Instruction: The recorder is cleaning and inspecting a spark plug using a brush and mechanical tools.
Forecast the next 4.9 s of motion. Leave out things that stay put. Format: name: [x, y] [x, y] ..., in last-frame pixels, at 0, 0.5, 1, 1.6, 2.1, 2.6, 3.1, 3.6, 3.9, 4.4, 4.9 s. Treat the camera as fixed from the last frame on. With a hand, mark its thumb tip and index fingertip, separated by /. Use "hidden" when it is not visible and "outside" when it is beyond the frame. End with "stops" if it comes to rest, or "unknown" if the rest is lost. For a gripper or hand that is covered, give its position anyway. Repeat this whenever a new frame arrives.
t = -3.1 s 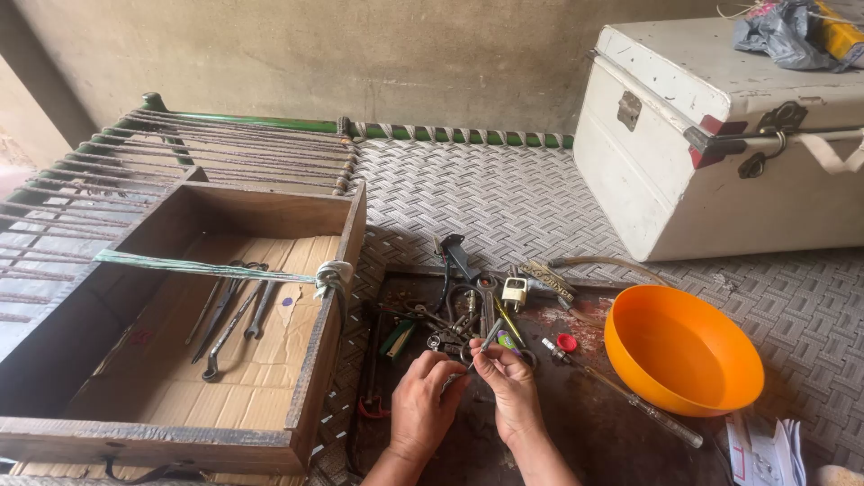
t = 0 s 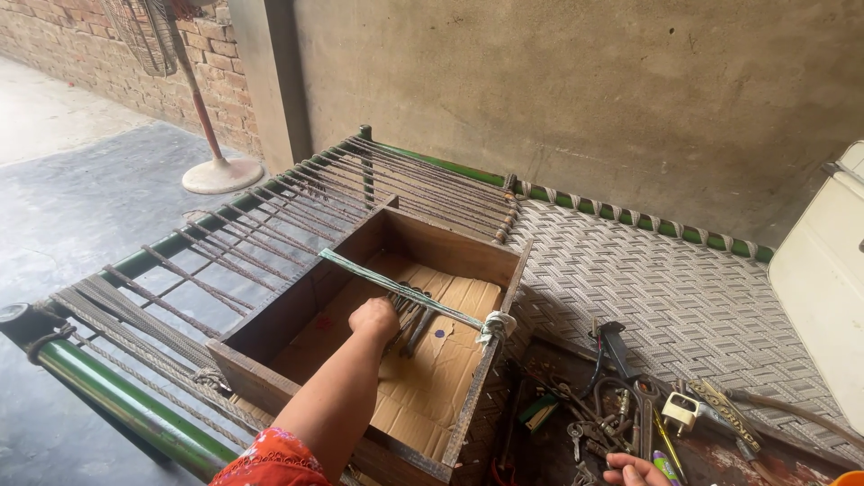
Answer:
left hand: [385, 320]/[387, 318] [385, 323]/[384, 317] [383, 314]/[383, 312] [410, 327]/[397, 326] [569, 434]/[566, 425] [586, 485]/[591, 475] stops

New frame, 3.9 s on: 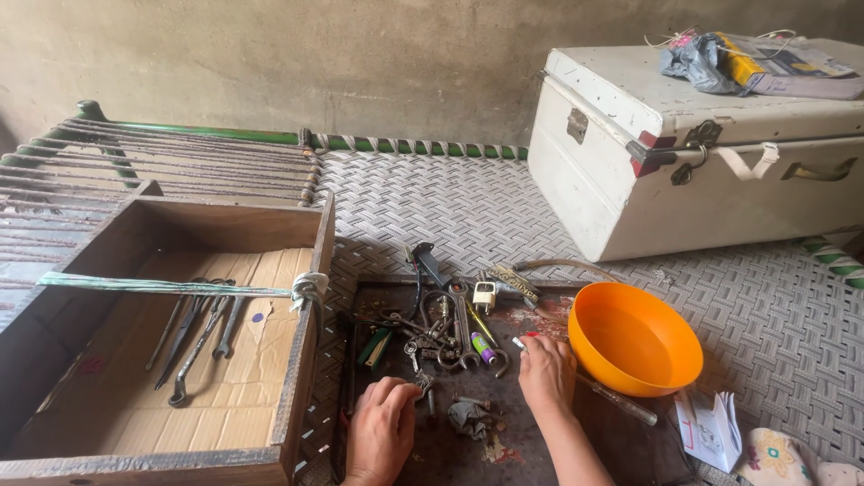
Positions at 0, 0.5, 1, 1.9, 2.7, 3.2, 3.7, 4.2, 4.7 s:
spark plug: [521, 344] [521, 344] [521, 344] [511, 355] [480, 357] [449, 371] [440, 378] stops
small grey rag: [470, 417] [470, 417] [470, 417] [470, 417] [453, 391] [443, 375] [445, 385] stops
left hand: [409, 403]/[415, 392] [410, 398]/[414, 391] [408, 399]/[412, 390] [411, 403]/[416, 396] [477, 426]/[466, 414] [445, 375]/[447, 369] stops
right hand: [523, 354]/[523, 339] [520, 357]/[524, 337] [523, 360]/[525, 341] [521, 368]/[520, 353] [493, 361]/[491, 348] [461, 381]/[462, 367] [451, 387]/[449, 377] [449, 389]/[459, 386] [452, 382]/[459, 392]

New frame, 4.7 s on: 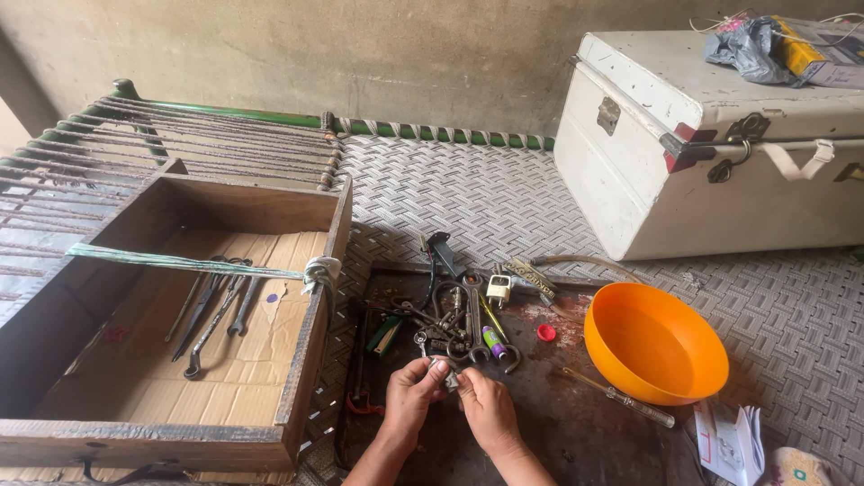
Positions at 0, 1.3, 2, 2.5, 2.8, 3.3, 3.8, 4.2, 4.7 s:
left hand: [444, 363]/[449, 363] [443, 360]/[450, 363] [440, 358]/[447, 359] [443, 360]/[450, 361] [442, 360]/[450, 361] [444, 362]/[449, 362] [441, 360]/[444, 355] [443, 361]/[449, 352] [456, 368]/[466, 371]

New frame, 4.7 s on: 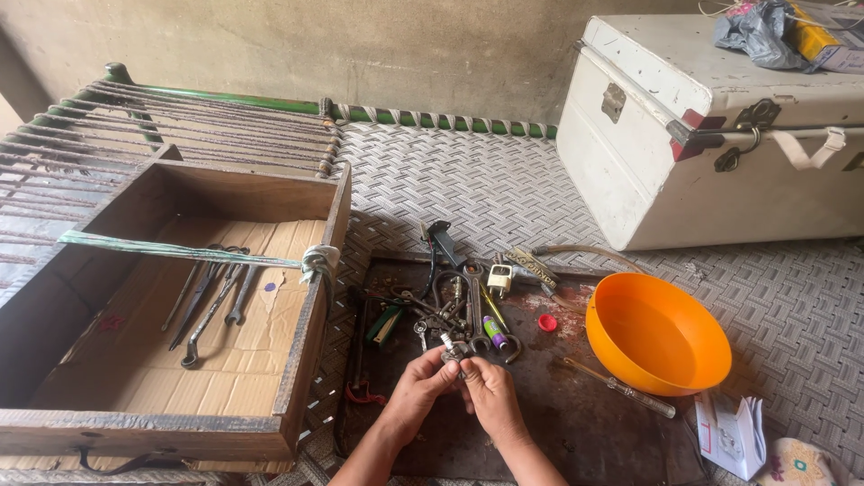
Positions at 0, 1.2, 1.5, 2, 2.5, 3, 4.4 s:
spark plug: [452, 350] [469, 363] [466, 363] stops
left hand: [457, 360]/[467, 362] [471, 380]/[460, 360] [469, 378]/[460, 361] [468, 379]/[456, 359] [465, 375]/[455, 358] [461, 368]/[453, 355] [458, 364]/[454, 356]
right hand: [462, 360]/[459, 382] [476, 356]/[476, 356] [478, 357]/[474, 353] [478, 353]/[479, 354] [481, 354]/[477, 350] [483, 351]/[479, 348] [477, 355]/[475, 363]

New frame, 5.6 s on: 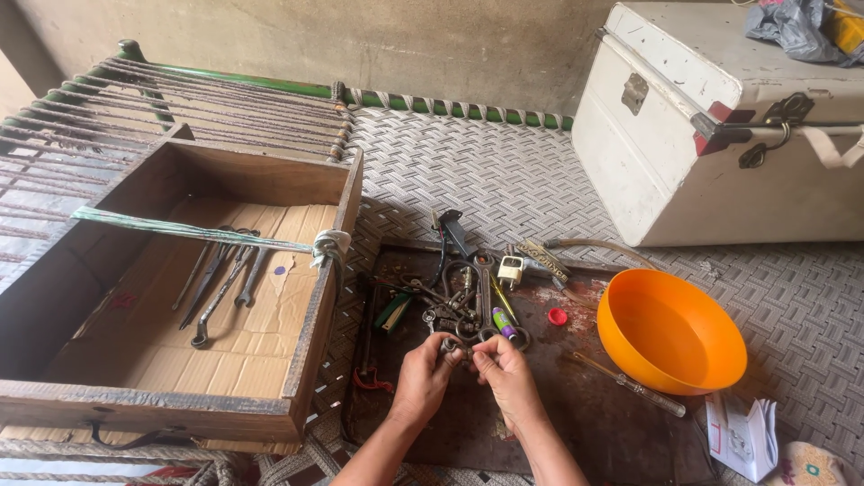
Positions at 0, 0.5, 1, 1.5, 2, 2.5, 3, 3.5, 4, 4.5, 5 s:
spark plug: [466, 350] [465, 350] [466, 349] [467, 350] [465, 348] [488, 344] [494, 343] [477, 344] [467, 354] [459, 357] [467, 349]
small grey rag: [448, 347] [448, 346] [447, 346] [449, 349] [447, 345] [425, 331] [437, 337] [444, 338] [459, 358] [451, 346] [452, 340]
left hand: [460, 351]/[456, 345] [458, 348]/[456, 342] [458, 349]/[456, 344] [462, 351]/[459, 347] [458, 346]/[456, 343] [432, 332]/[424, 318] [438, 356]/[447, 336] [443, 339]/[444, 326] [460, 357]/[461, 345] [445, 337]/[457, 350] [449, 341]/[455, 325]
right hand: [475, 352]/[473, 354] [480, 348]/[476, 362] [476, 352]/[474, 351] [484, 345]/[474, 352] [474, 352]/[472, 349] [486, 345]/[483, 339] [492, 341]/[490, 338] [480, 347]/[478, 341] [473, 355]/[470, 354] [466, 363]/[469, 356] [468, 357]/[474, 345]

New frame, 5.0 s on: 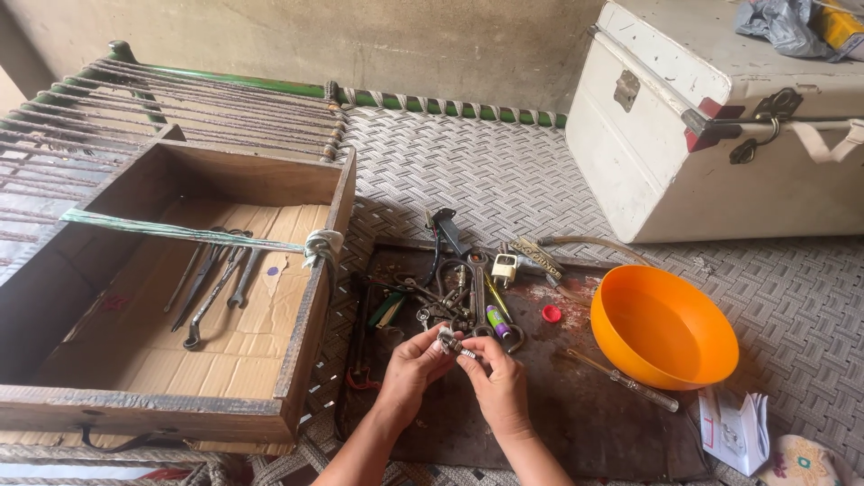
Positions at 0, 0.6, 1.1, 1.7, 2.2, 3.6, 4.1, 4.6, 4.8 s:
left hand: [441, 340]/[447, 324] [442, 340]/[452, 339] [440, 339]/[448, 340] [440, 337]/[449, 340] [444, 339]/[453, 342] [447, 342]/[461, 333] [448, 341]/[461, 356] [449, 342]/[456, 329] [454, 344]/[464, 339]
right hand: [460, 356]/[466, 344] [454, 362]/[461, 352] [454, 359]/[454, 357] [449, 364]/[463, 364] [458, 358]/[470, 375] [464, 353]/[457, 375] [469, 347]/[458, 367] [460, 348]/[456, 367] [457, 349]/[462, 359]

